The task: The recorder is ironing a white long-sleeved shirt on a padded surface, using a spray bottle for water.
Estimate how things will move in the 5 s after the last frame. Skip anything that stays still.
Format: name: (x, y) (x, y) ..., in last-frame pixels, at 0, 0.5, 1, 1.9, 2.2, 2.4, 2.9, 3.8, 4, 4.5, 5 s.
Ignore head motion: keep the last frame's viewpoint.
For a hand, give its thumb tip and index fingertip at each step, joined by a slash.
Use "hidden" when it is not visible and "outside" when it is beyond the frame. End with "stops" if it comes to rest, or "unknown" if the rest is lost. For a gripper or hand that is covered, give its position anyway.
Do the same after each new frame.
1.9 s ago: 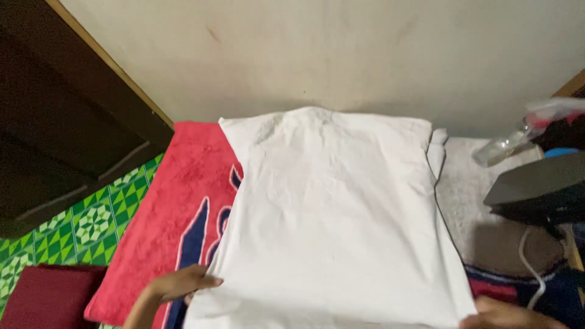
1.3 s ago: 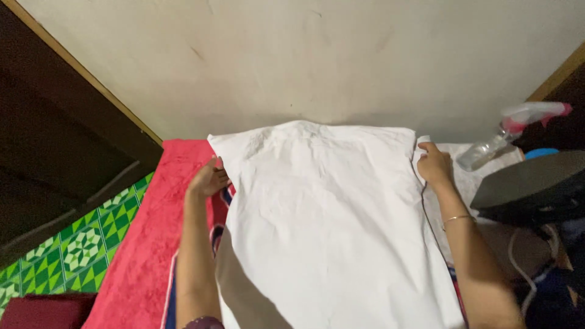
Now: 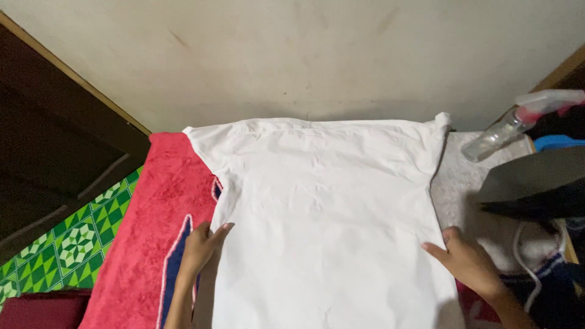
black electric iron: (537, 187) (537, 187) (547, 178) (433, 275) (416, 213) (403, 192) (420, 252) (408, 229) (416, 259) (384, 163) (388, 243)
left hand: (228, 227)/(216, 233) (251, 239)/(256, 228) (380, 307)/(390, 266) (354, 258)/(366, 231) (353, 264)/(360, 231) (353, 265)/(357, 231) (352, 264)/(354, 230) (354, 247)/(350, 229) (347, 229)/(342, 196) (341, 238)/(321, 187) (325, 203)/(317, 181)
right hand: (427, 243)/(447, 240) (530, 255)/(546, 258) (562, 210)/(566, 195) (427, 248)/(429, 249) (412, 183)/(414, 194) (395, 157)/(397, 172) (413, 220)/(409, 223) (401, 200)/(397, 207) (412, 232)/(408, 240) (378, 126)/(376, 139) (382, 215)/(380, 225)

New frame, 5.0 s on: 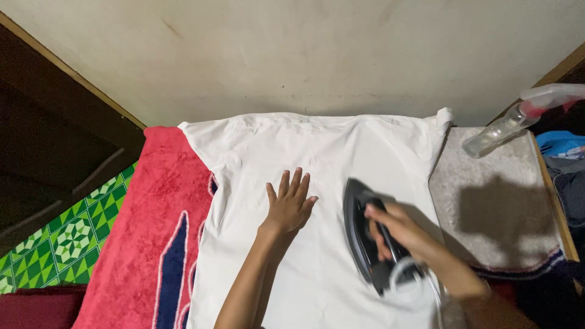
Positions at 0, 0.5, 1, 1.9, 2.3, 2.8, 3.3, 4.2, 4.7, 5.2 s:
white long-sleeved shirt: (320, 219) (320, 219) (320, 219) (320, 219) (320, 219) (320, 219) (320, 219) (321, 216) (313, 217) (306, 207)
black electric iron: (375, 236) (363, 175) (350, 200) (349, 199) (342, 149) (345, 180) (352, 216) (399, 190) (333, 201) (293, 192)
left hand: (314, 198)/(307, 175) (309, 193)/(307, 172) (309, 193)/(309, 173) (307, 188)/(300, 166) (311, 189)/(299, 166) (307, 189)/(299, 166) (306, 189)/(299, 165) (239, 183)/(219, 185) (232, 176)/(233, 180) (231, 177)/(230, 180)
right hand: (370, 209)/(368, 219) (357, 140)/(356, 154) (345, 166)/(342, 180) (345, 167)/(339, 182) (337, 106)/(334, 123) (343, 142)/(337, 160) (347, 187)/(341, 202) (397, 158)/(399, 170) (330, 183)/(326, 181) (285, 166)/(288, 179)

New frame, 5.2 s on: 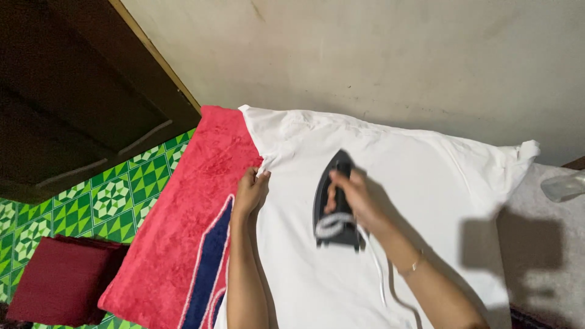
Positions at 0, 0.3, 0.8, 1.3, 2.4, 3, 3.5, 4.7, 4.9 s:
white long-sleeved shirt: (366, 224) (371, 221) (366, 226) (375, 219) (377, 218) (376, 217) (380, 222) (371, 228) (368, 228)
black electric iron: (336, 201) (343, 152) (318, 236) (339, 158) (291, 213) (299, 154) (289, 237) (321, 183) (323, 216)
left hand: (268, 172)/(266, 175) (270, 171)/(267, 173) (269, 164)/(275, 169) (268, 160)/(250, 134) (266, 166)/(261, 154) (262, 162)/(257, 151) (264, 166)/(259, 156) (281, 164)/(284, 159) (278, 164)/(282, 158)
right hand: (332, 173)/(333, 186) (343, 117)/(340, 123) (309, 212)/(304, 218) (336, 121)/(332, 131) (278, 185)/(276, 194) (297, 113)/(293, 125) (271, 213)/(271, 224) (312, 151)/(313, 161) (310, 187)/(312, 189)

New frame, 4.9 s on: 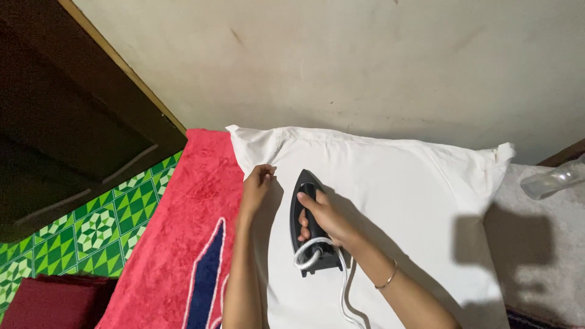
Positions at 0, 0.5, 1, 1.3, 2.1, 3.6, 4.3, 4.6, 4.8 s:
white long-sleeved shirt: (358, 230) (355, 244) (355, 244) (355, 244) (355, 244) (355, 244) (355, 247) (350, 248) (347, 250)
black electric iron: (314, 221) (339, 180) (385, 202) (413, 242) (379, 180) (456, 242) (410, 245) (410, 270) (432, 272)
left hand: (268, 173)/(272, 167) (286, 183)/(275, 165) (285, 184)/(273, 166) (285, 184)/(273, 166) (284, 186)/(273, 168) (282, 187)/(271, 169) (249, 184)/(236, 185) (254, 189)/(241, 207) (250, 190)/(242, 204)
right hand: (299, 193)/(301, 195) (326, 146)/(328, 153) (378, 169)/(380, 178) (411, 212)/(408, 221) (380, 143)/(377, 155) (452, 208)/(444, 218) (398, 230)/(401, 227) (392, 257)/(395, 253) (417, 258)/(416, 252)

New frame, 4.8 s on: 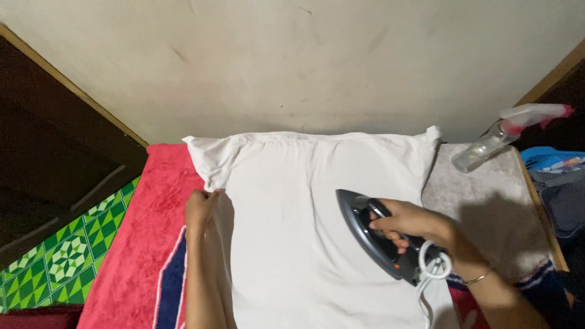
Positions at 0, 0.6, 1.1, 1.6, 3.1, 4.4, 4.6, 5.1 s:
white long-sleeved shirt: (313, 230) (315, 229) (318, 228) (290, 224) (207, 236) (213, 237) (202, 240) (193, 245)
black electric iron: (382, 236) (524, 202) (508, 193) (519, 191) stops
left hand: (218, 188)/(212, 203) (194, 179)/(202, 172) (201, 149)/(211, 145) (159, 171)/(163, 171) (277, 177)/(277, 171) (292, 232)/(301, 201) (261, 244)/(271, 207) (252, 254)/(252, 214)
right hand: (372, 227)/(372, 221) (545, 210)/(555, 204) (529, 209)/(540, 197) (536, 231)/(546, 239) (379, 165)/(370, 146) (420, 179)/(423, 175) (428, 197)/(427, 193) (410, 193)/(424, 173)

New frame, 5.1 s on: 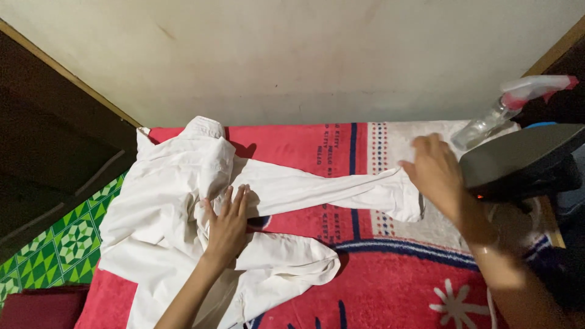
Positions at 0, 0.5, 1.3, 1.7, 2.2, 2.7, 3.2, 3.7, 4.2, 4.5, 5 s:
white long-sleeved shirt: (187, 218) (181, 220) (185, 218) (187, 216) (198, 204) (196, 204) (196, 205) (190, 220) (185, 216) (186, 208) (182, 206)
left hand: (247, 228)/(246, 190) (247, 267)/(256, 261) (257, 200)/(250, 177) (341, 188)/(345, 171) (419, 194)/(419, 183) (427, 192)/(427, 182) (431, 186)/(434, 174) (245, 156)/(245, 150) (221, 159)/(200, 151) (218, 139)/(194, 132) (274, 165)/(253, 146)
right hand: (402, 165)/(416, 145) (409, 190)/(405, 176) (438, 229)/(428, 217) (432, 228)/(427, 223) (432, 220)/(438, 213) (449, 229)/(440, 224) (442, 207)/(446, 209) (433, 202)/(437, 199) (404, 173)/(403, 174) (407, 126)/(405, 122) (341, 165)/(344, 143)

